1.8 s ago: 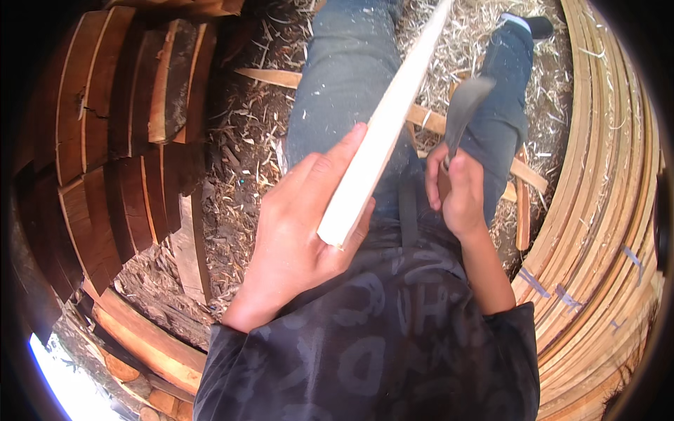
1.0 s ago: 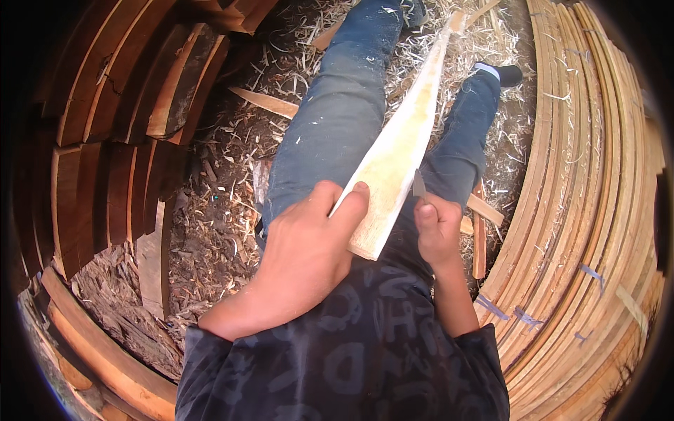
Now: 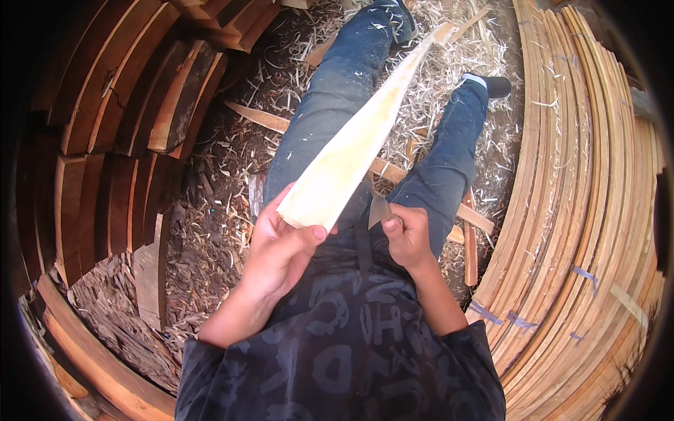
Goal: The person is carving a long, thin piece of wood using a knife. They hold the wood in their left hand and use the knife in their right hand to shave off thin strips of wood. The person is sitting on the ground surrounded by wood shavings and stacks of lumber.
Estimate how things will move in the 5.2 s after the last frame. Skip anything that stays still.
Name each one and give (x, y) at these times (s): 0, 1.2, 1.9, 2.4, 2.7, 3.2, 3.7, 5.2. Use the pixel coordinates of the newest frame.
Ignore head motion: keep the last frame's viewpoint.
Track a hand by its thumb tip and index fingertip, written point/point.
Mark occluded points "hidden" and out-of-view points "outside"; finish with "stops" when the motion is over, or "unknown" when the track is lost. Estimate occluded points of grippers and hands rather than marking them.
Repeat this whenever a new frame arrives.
long pale tapered wooden stick: (366, 135) (362, 125) (359, 135) (357, 143) (350, 140) (356, 147) (355, 146) (359, 152)
curved-blade carving knife: (380, 210) (380, 161) (405, 156) (372, 174) (391, 153) (372, 159) (361, 180) (433, 127)
left hand: (324, 232)/(317, 177) (303, 209)/(318, 212) (308, 215)/(318, 210) (314, 223)/(313, 214) (309, 209)/(309, 203) (313, 217)/(318, 214) (307, 201)/(328, 219) (307, 211)/(318, 252)
right hand: (378, 219)/(395, 229) (379, 169)/(400, 181) (406, 165)/(415, 187) (376, 180)/(400, 187) (392, 159)/(407, 177) (379, 164)/(402, 182) (372, 188)/(397, 201) (431, 124)/(429, 153)

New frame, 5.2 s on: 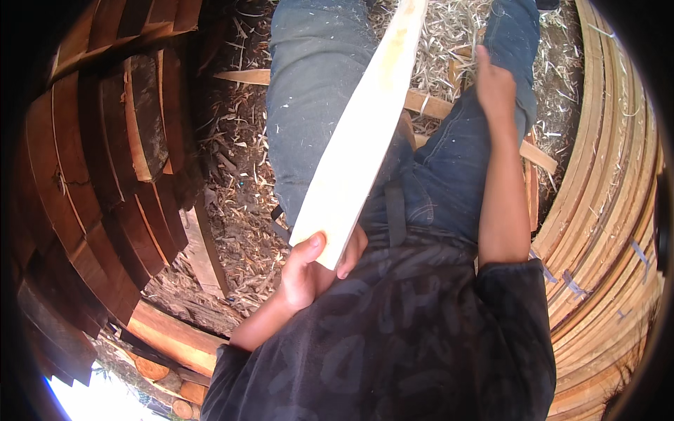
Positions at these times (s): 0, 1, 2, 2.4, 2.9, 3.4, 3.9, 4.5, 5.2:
long pale tapered wooden stick: (372, 118) (348, 108) (345, 100) (346, 99) (347, 93) (359, 90) (359, 84) (371, 76) (379, 123)
curved-blade carving knife: (477, 51) (416, 97) (370, 121) (474, 37) (391, 85) (422, 91) (399, 89) (471, 84) (408, 133)
left hand: (310, 223)/(335, 259) (284, 206)/(330, 197) (282, 181)/(305, 213) (281, 182)/(302, 215) (296, 181)/(340, 173) (306, 184)/(342, 177) (315, 171)/(345, 162) (322, 184)/(336, 167) (326, 264)/(311, 232)
right hand: (475, 47)/(477, 82) (425, 107)/(448, 123) (377, 129)/(417, 125) (470, 47)/(481, 76) (398, 94)/(440, 95) (431, 106)/(466, 123) (406, 97)/(444, 99) (463, 91)/(469, 123) (402, 152)/(417, 161)

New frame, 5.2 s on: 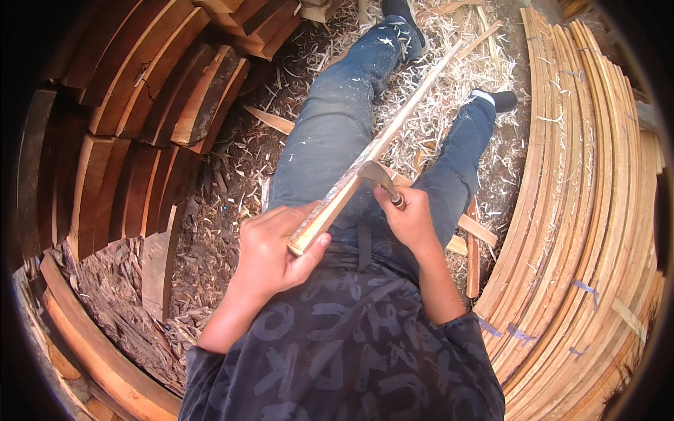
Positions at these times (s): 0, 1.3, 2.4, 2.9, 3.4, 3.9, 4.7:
long pale tapered wooden stick: (381, 144) (393, 134) (378, 153) (378, 159) (379, 170) (385, 175) (378, 170)
curved-blade carving knife: (383, 180) (394, 169) (422, 143) (395, 200) (390, 213) (403, 181) (387, 176)
left hand: (323, 235)/(318, 209) (342, 221)/(329, 196) (342, 234)/(350, 221) (333, 234)/(366, 223) (355, 252)/(367, 232) (357, 260)/(366, 235) (346, 248)/(366, 228)
right hand: (378, 191)/(385, 203) (381, 181)/(376, 191) (419, 156)/(424, 179) (383, 226)/(383, 220) (396, 221)/(404, 225) (428, 190)/(431, 190) (414, 179)/(416, 177)

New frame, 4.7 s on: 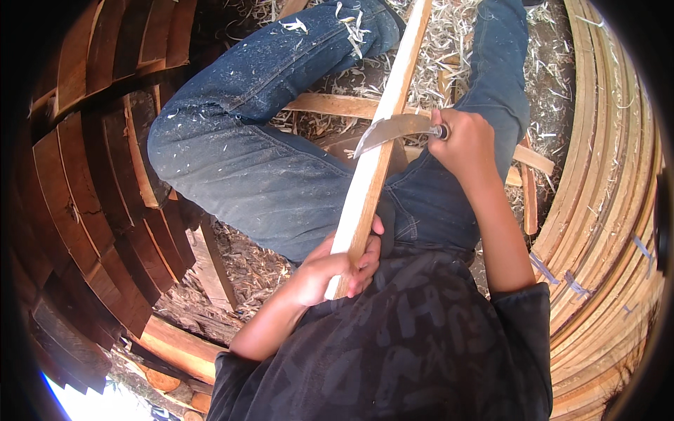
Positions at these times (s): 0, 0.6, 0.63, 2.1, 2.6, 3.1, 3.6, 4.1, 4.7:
curved-blade carving knife: (403, 125) (404, 134) (404, 131) (431, 87) (413, 160) (472, 94) (419, 153) (489, 88) (474, 63)
left hand: (354, 276)/(381, 229) (365, 274)/(382, 231) (364, 273)/(381, 230) (361, 265)/(334, 224) (371, 267)/(348, 231) (369, 270)/(351, 232) (370, 263)/(357, 222) (366, 267)/(358, 229) (361, 272)/(358, 235)
right hand: (440, 123)/(443, 119) (444, 144)/(442, 133) (443, 140)/(442, 129) (451, 113)/(462, 120) (440, 163)/(451, 168) (479, 121)/(486, 129) (446, 158)/(448, 153) (497, 112)/(506, 119) (482, 85)/(492, 94)

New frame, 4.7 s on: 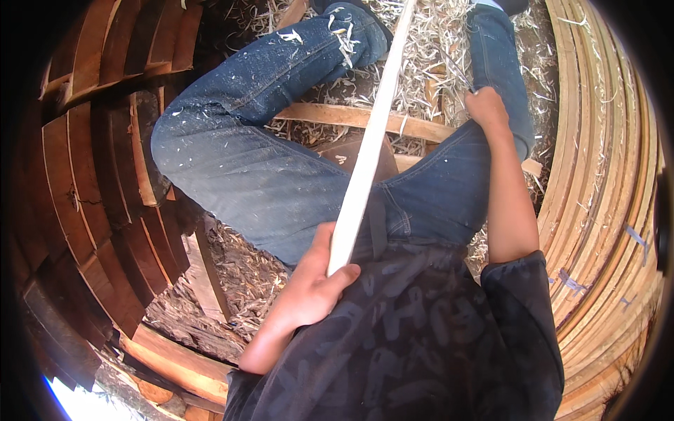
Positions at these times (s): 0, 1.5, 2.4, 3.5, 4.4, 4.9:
long pale tapered wooden stick: (374, 137) (378, 74) (377, 56) (373, 48) (367, 42) (367, 41)
curved-blade carving knife: (458, 72) (397, 36) (418, 32) (426, 23) (411, 20) (382, 30)
left hand: (353, 268)/(349, 233) (320, 250)/(329, 225) (308, 253)/(325, 230) (309, 252)/(318, 224) (303, 239)/(311, 217) (306, 244)/(313, 218)
right hand: (466, 91)/(476, 100) (417, 59)/(426, 65) (433, 58)/(440, 63) (437, 46)/(441, 49) (425, 36)/(431, 38) (419, 31)/(424, 32)

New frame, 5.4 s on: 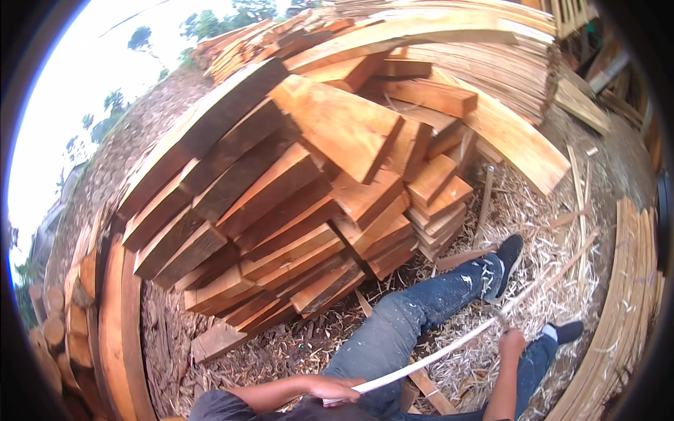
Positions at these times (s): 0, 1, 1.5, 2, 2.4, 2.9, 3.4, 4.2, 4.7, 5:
long pale tapered wooden stick: (469, 337) (431, 362) (394, 382) outside (401, 395) (446, 366) (462, 369) (464, 355) (457, 335) (456, 335)
curved-blade carving knife: (502, 321) (470, 358) (440, 351) (506, 378) (454, 357) (482, 332) (497, 331) (503, 326) (489, 315) (507, 318)
left hand: (358, 402)/(368, 395) (295, 405)/(293, 393) (274, 410)/(288, 402) outside/(303, 403) (323, 401)/(307, 381) (320, 403)/(302, 370) outside/(329, 401) (327, 418)/(316, 380) (307, 397)/(295, 353) (313, 389)/(297, 346)
right hand: (502, 335)/(505, 338) (439, 374)/(462, 363) (409, 360)/(435, 340) (463, 378)/(479, 372) (443, 390)/(456, 380) (467, 365)/(478, 355) (486, 357)/(495, 349) (492, 347)/(498, 340) (480, 343)/(488, 336) (498, 338)/(505, 333)

